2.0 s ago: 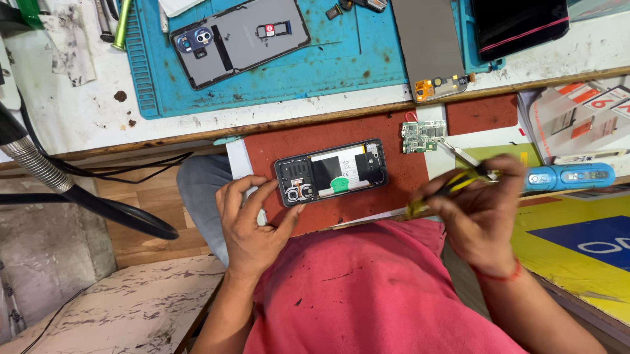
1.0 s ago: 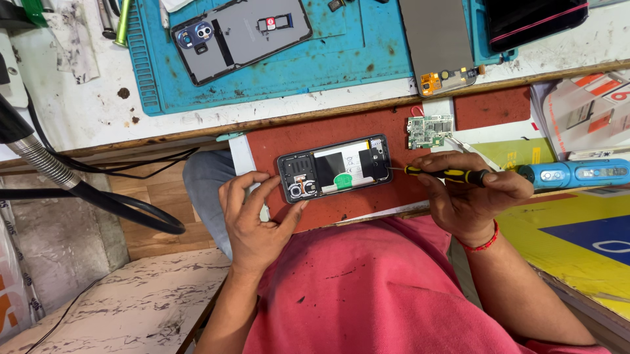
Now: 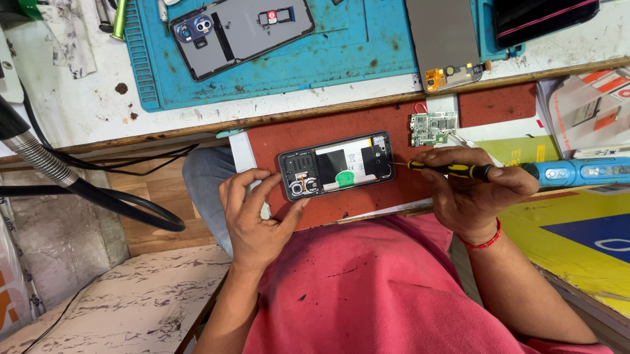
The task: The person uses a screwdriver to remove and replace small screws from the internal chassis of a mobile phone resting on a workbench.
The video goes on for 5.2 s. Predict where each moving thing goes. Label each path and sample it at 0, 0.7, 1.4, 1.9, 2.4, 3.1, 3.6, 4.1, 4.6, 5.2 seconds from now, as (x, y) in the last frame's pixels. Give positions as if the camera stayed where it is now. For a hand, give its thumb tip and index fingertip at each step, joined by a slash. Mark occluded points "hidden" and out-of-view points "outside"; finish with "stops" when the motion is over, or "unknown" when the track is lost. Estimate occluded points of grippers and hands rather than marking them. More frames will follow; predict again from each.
black and yellow screwdriver: (445, 168) (429, 157) (416, 157) (415, 163) (416, 162) hidden hidden hidden (470, 184) (473, 185)
left hand: (307, 202)/(282, 178) (302, 202)/(278, 179) (299, 204)/(273, 183) (299, 203)/(274, 183) (300, 204)/(275, 182) (297, 205)/(272, 181) (297, 204)/(272, 182) (295, 204)/(269, 182) (299, 204)/(274, 182) (301, 203)/(276, 182)
right hand: (427, 166)/(481, 171) (397, 157)/(432, 152) (407, 161)/(416, 144) (402, 159)/(416, 143) (405, 165)/(421, 137) (233, 21)/(236, 18) (231, 26)/(237, 25) (356, 127)/(363, 123) (390, 179)/(392, 175) (399, 187)/(388, 178)

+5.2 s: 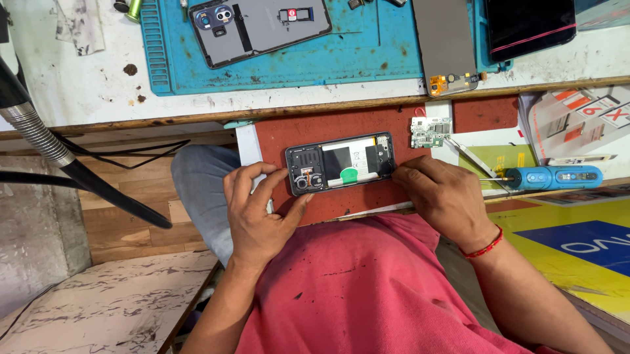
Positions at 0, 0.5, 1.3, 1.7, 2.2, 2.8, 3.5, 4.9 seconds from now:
black and yellow screwdriver: (475, 179) (469, 179) (469, 212) (440, 212) (457, 184) (451, 183) (453, 182) (435, 180)
right hand: (404, 182)/(396, 173) (405, 190)/(392, 173) (500, 183)/(500, 181) (437, 225)/(472, 185) (440, 183)/(495, 186) (434, 181)/(485, 186) (436, 177)/(488, 184) (416, 188)/(413, 167)

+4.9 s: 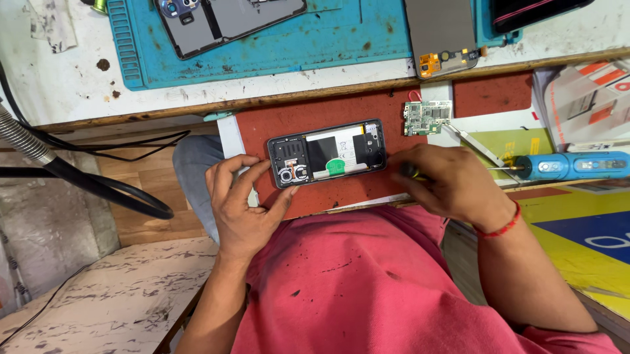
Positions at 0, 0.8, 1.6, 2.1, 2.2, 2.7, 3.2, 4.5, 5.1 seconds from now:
black and yellow screwdriver: (428, 171) (423, 175) (421, 178) (427, 180) (425, 181) (424, 192) (471, 181) (446, 169) (444, 168)
right hand: (410, 179)/(403, 158) (397, 179)/(382, 166) (396, 180)/(380, 167) (404, 179)/(386, 168) (401, 182)/(383, 168) (403, 186)/(377, 167) (437, 164)/(424, 151) (431, 167)/(485, 167) (429, 166)/(482, 168)

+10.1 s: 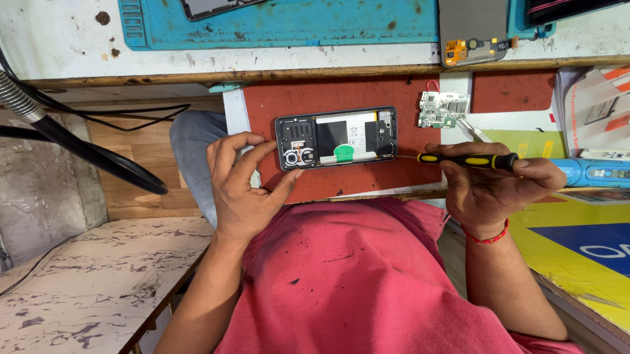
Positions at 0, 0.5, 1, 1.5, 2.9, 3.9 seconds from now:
black and yellow screwdriver: (462, 159) (460, 158) (464, 140) (421, 162) (432, 175) (439, 166)
right hand: (448, 157)/(507, 163) (445, 155)/(503, 160) (444, 147)/(463, 124) (396, 163)/(387, 145) (403, 180)/(388, 162) (407, 161)/(399, 150)

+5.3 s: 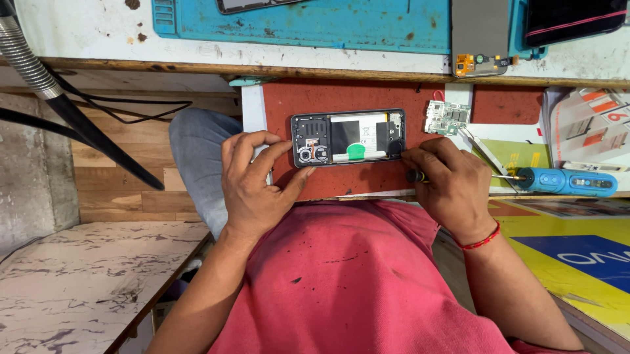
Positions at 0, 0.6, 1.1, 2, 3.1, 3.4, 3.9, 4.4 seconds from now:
black and yellow screwdriver: (445, 177) (447, 177) (445, 176) (440, 175) (467, 144) (466, 154) (458, 164) (456, 165)
right hand: (416, 171)/(405, 155) (409, 162)/(414, 157) (409, 165)/(410, 158) (411, 174)/(403, 159) (455, 152)/(523, 132) (449, 158)/(514, 150) (440, 162)/(493, 168) (437, 164)/(489, 172)

